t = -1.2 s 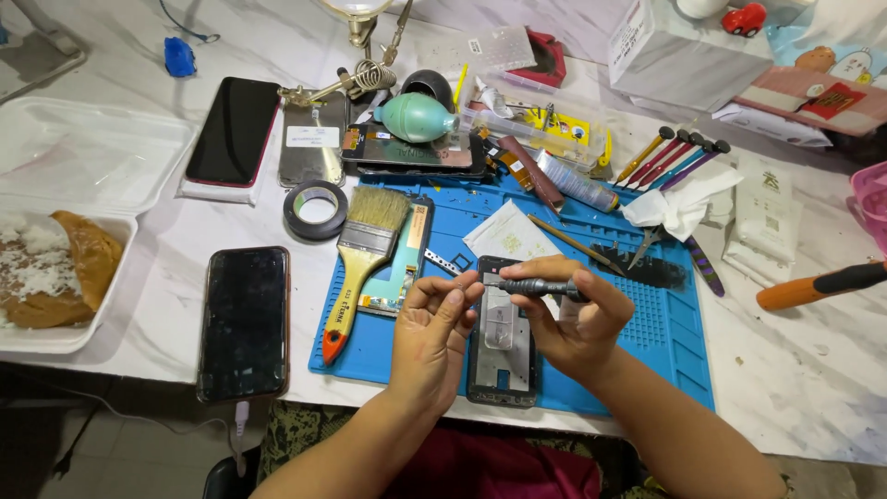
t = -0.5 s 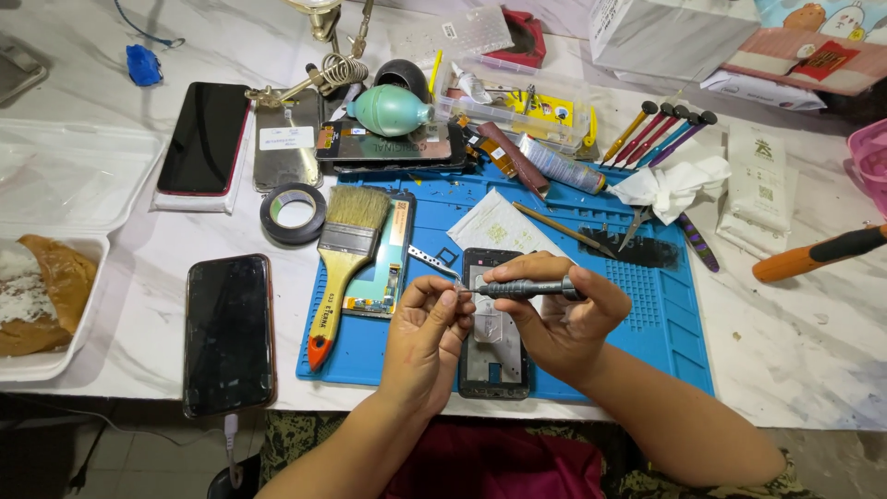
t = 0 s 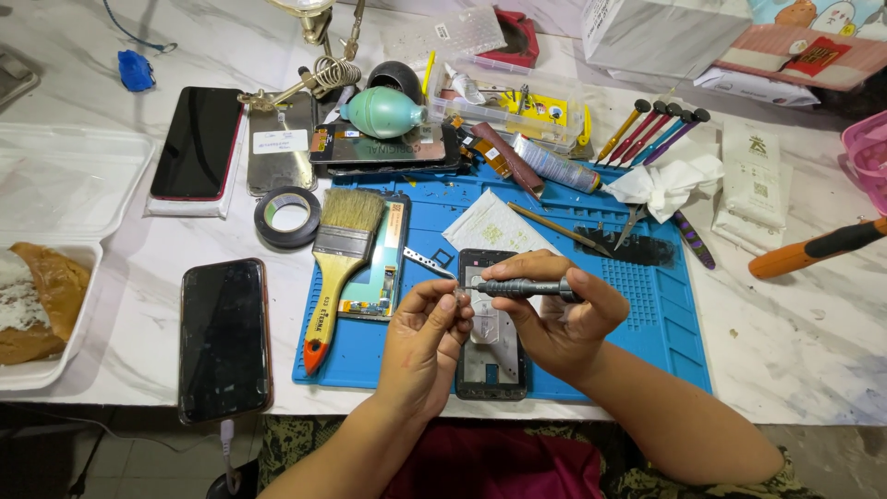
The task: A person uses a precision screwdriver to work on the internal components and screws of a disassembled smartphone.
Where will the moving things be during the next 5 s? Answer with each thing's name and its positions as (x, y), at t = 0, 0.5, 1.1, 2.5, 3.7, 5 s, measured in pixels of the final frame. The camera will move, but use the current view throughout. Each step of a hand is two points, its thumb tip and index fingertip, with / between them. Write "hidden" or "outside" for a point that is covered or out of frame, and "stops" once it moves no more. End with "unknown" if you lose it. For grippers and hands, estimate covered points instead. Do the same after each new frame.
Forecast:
dark gray precision screwdriver: (525, 288) (528, 286) (541, 205) (533, 209) (517, 228) (510, 236)
left hand: (449, 299)/(452, 288) (450, 299)/(453, 282) (407, 293)/(422, 277) (413, 297)/(420, 280) stops
right hand: (496, 304)/(567, 281) (500, 300)/(569, 279) (525, 220)/(571, 171) (524, 229)/(535, 176) (508, 239)/(507, 205) (495, 248)/(505, 217)

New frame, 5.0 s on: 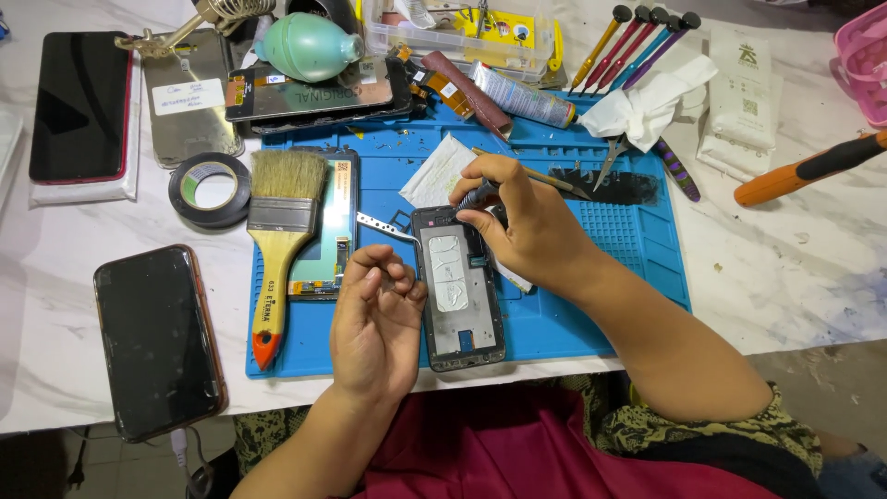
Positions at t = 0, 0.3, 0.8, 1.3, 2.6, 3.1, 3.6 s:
dark gray precision screwdriver: (477, 194) (478, 197) (497, 165) (494, 164) (462, 214) (484, 186) (483, 193)
right hand: (461, 209)/(469, 172) (460, 209)/(465, 173) (475, 185)/(499, 132) (474, 180)/(499, 125) (453, 222)/(447, 196) (460, 202)/(478, 164) (461, 210)/(476, 170)

